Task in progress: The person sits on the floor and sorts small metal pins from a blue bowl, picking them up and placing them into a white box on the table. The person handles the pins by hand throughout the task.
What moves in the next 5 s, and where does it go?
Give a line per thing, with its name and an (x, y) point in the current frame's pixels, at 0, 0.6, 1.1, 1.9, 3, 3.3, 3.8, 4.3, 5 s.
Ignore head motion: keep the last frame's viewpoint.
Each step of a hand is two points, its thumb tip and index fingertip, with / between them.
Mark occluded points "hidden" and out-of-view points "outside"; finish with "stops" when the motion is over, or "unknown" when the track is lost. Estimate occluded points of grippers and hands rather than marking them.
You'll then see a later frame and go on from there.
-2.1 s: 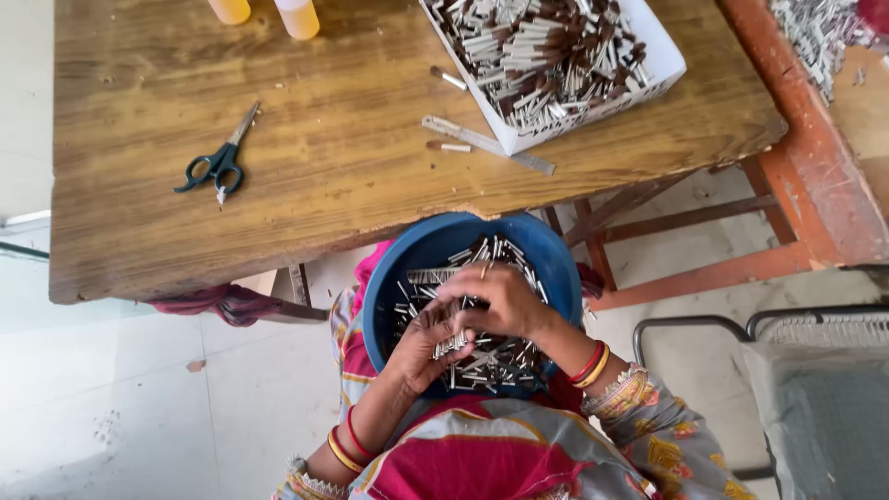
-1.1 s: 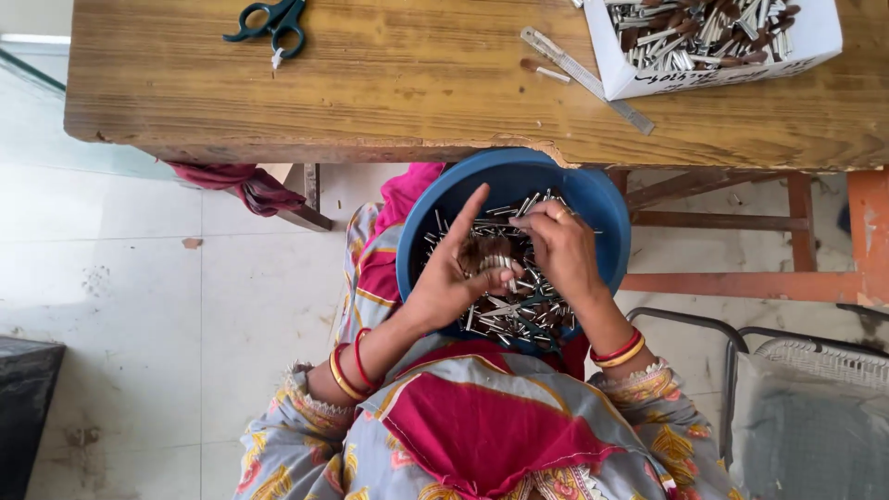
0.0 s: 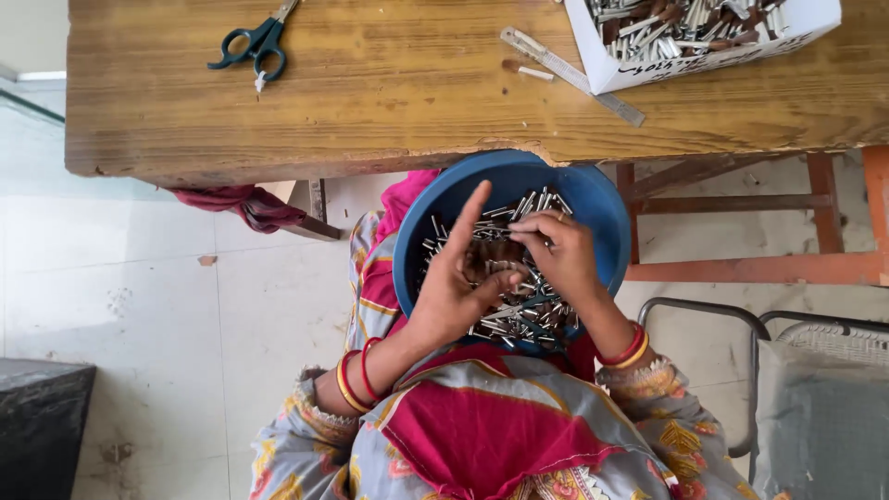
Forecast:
metal tail comb: (520, 229) (523, 247) (528, 223) (524, 218) (526, 216) (527, 215) (521, 228) (523, 249) (504, 232)
bunch of metal pins with brown bristles: (500, 264) (480, 254) (495, 262) (496, 258) (495, 260) (492, 256) (486, 256) (478, 251) (472, 266)
left hand: (511, 279)/(475, 187) (496, 270)/(464, 178) (502, 274)/(476, 182) (511, 268)/(473, 178) (510, 274)/(474, 181) (506, 274)/(476, 185) (508, 273)/(463, 182) (488, 271)/(461, 177) (484, 230)/(489, 219)
right hand: (519, 234)/(515, 228) (529, 239)/(527, 241) (527, 224)/(524, 216) (523, 219)/(520, 215) (529, 228)/(523, 223) (526, 216)/(521, 212) (528, 227)/(523, 227) (531, 244)/(524, 246) (621, 87)/(651, 35)

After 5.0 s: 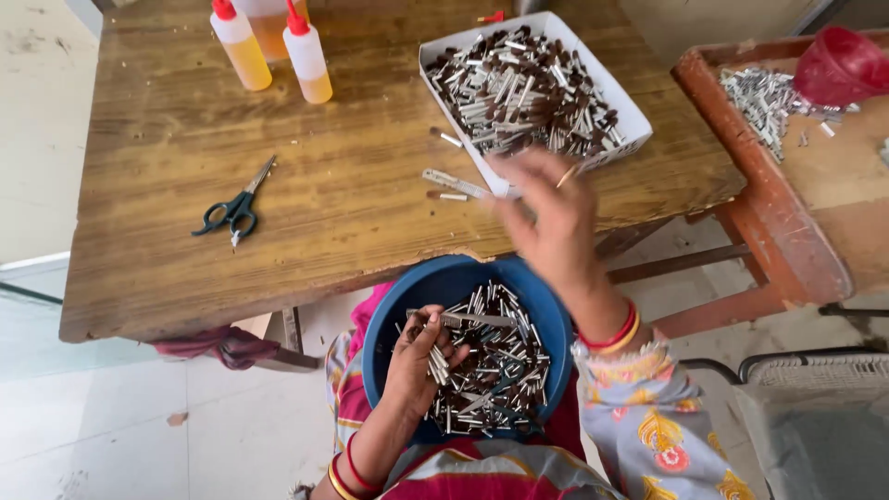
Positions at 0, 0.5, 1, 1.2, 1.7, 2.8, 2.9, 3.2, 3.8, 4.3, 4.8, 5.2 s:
bunch of metal pins with brown bristles: (433, 354) (430, 385) (426, 366) (429, 361) (437, 347) (446, 353) (440, 349) (447, 350) (448, 392) (428, 358) (432, 351) (431, 350)
left hand: (437, 320)/(441, 309) (457, 381)/(451, 337) (426, 346)/(423, 322) (431, 341)/(423, 312) (453, 357)/(412, 295) (457, 362)/(421, 295) (455, 359)/(416, 293) (465, 361)/(443, 319) (449, 377)/(449, 354) (428, 340)/(423, 310) (453, 365)/(409, 296) (451, 356)/(410, 291)
right hand: (484, 194)/(486, 163) (434, 419)/(403, 362) (462, 327)/(457, 315) (462, 316)/(454, 301) (474, 323)/(462, 324) (473, 319)/(464, 318) (470, 320)/(462, 313) (469, 337)/(457, 333) (442, 412)/(413, 363) (471, 325)/(462, 312) (470, 322)/(456, 326) (462, 326)/(452, 318)

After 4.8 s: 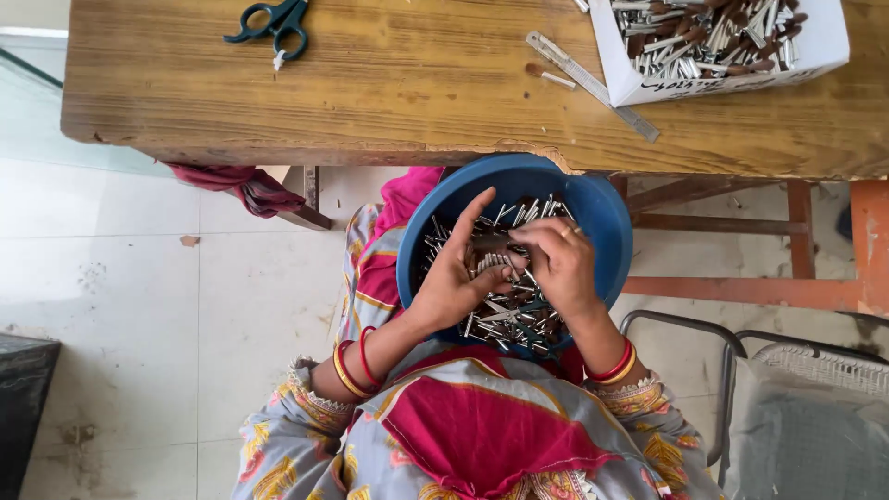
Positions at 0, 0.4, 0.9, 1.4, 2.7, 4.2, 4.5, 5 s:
metal tail comb: (522, 237) (527, 246) (528, 225) (540, 224) hidden (520, 246) stops
bunch of metal pins with brown bristles: (489, 260) (490, 258) (503, 261) (503, 262) (485, 254) (478, 240) (488, 254) (484, 243)
left hand: (506, 281)/(483, 189) (511, 273)/(488, 184) (521, 276)/(489, 181) (519, 276)/(501, 193) (506, 264)/(502, 227) (492, 253)/(476, 190) (500, 267)/(470, 179) (502, 258)/(465, 175)
right hand: (535, 240)/(521, 240) (523, 240)/(518, 229) (530, 226)/(523, 221) (535, 228)/(525, 223) (516, 250)/(504, 223) (525, 246)/(509, 242) (533, 239)/(525, 239) (526, 242)/(519, 244)

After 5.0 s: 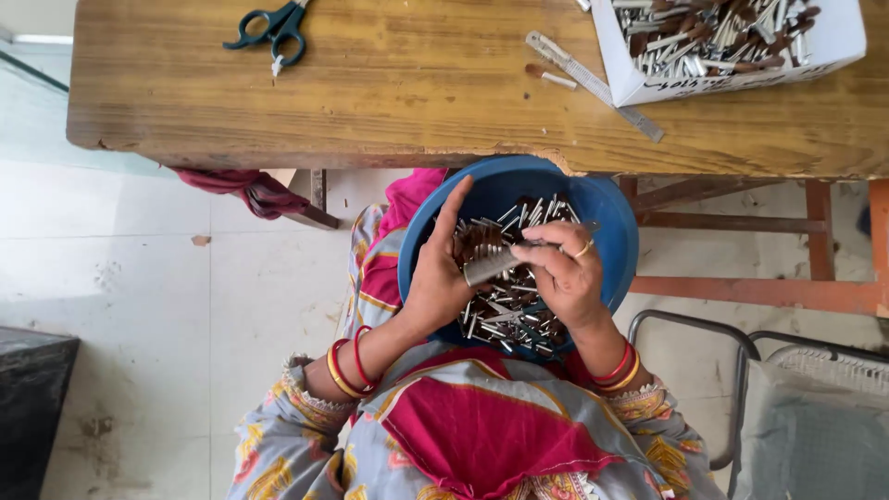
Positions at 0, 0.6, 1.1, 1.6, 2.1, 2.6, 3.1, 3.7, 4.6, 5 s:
metal tail comb: (525, 251) (529, 243) (531, 255) (555, 239) (530, 230) hidden hidden hidden (515, 200) (494, 218)
bunch of metal pins with brown bristles: (482, 250) (487, 256) (479, 250) (478, 252) (486, 266) (484, 259) (483, 256) outside hidden hidden
left hand: (501, 264)/(461, 183) (502, 274)/(471, 181) (499, 265)/(467, 178) (494, 262)/(471, 182) (506, 277)/(477, 188) (508, 268)/(489, 189) (505, 267)/(501, 209) outside (446, 249)/(447, 239) (481, 255)/(486, 233)
right hand: (525, 247)/(517, 249) (533, 235)/(522, 236) (535, 250)/(524, 249) (543, 235)/(548, 232) (526, 230)/(524, 223) (511, 255)/(511, 256) (513, 244)/(513, 251) (476, 315)/(474, 241) (519, 211)/(520, 182) (473, 272)/(470, 228)

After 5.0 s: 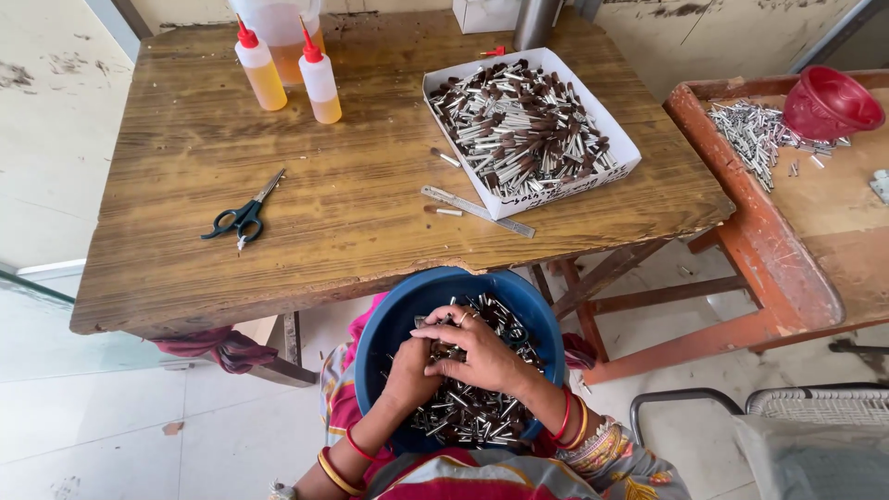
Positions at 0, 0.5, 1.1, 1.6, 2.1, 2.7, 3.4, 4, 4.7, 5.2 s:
bunch of metal pins with brown bristles: (439, 356) (445, 372) (439, 365) (444, 358) (444, 352) (441, 358) (440, 363) (450, 359) (481, 333) (483, 344)
left hand: (440, 362)/(441, 341) (447, 343)/(451, 328) (449, 349)/(451, 335) (457, 343)/(453, 324) (460, 370)/(422, 302) (464, 368)/(444, 315) (448, 352)/(443, 319) (469, 387)/(438, 309) (430, 379)/(445, 338) (417, 348)/(426, 323)
right hand: (427, 372)/(415, 335) (435, 393)/(416, 321) (453, 337)/(449, 325) (435, 385)/(430, 313) (444, 382)/(425, 329) (430, 397)/(413, 344) (432, 395)/(418, 335) (445, 393)/(431, 337) (487, 298)/(495, 320) (494, 300)/(476, 318)

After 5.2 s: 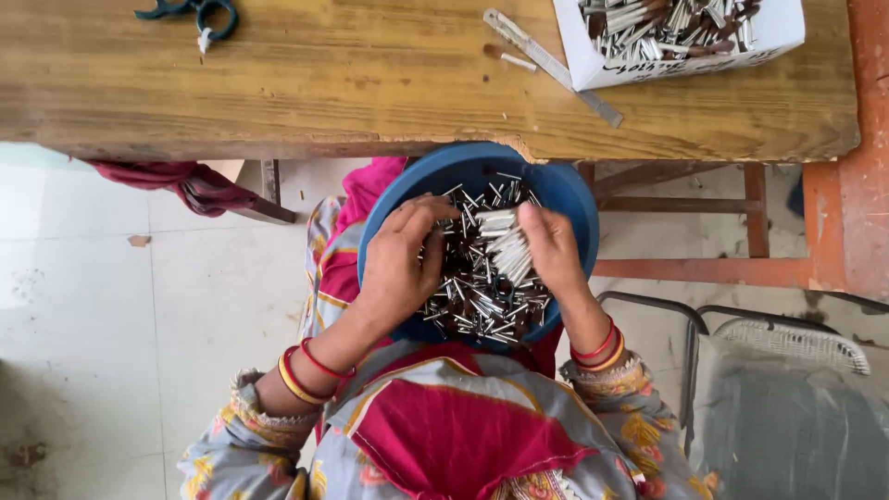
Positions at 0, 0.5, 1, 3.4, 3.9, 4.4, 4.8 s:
metal tail comb: hidden hidden hidden hidden hidden (458, 207) (437, 216)
bunch of metal pins with brown bristles: (510, 243) (453, 262) (436, 248) (419, 270) (427, 258) (433, 283) (444, 295)
left hand: (435, 238)/(453, 211) (454, 233)/(463, 220) (431, 219)/(437, 209) (420, 239)/(420, 231) (430, 238)/(433, 225) (447, 260)/(447, 240) (455, 280)/(447, 250)
right hand: (537, 194)/(507, 211) (502, 242)/(514, 208) (504, 284)/(506, 256) unknown

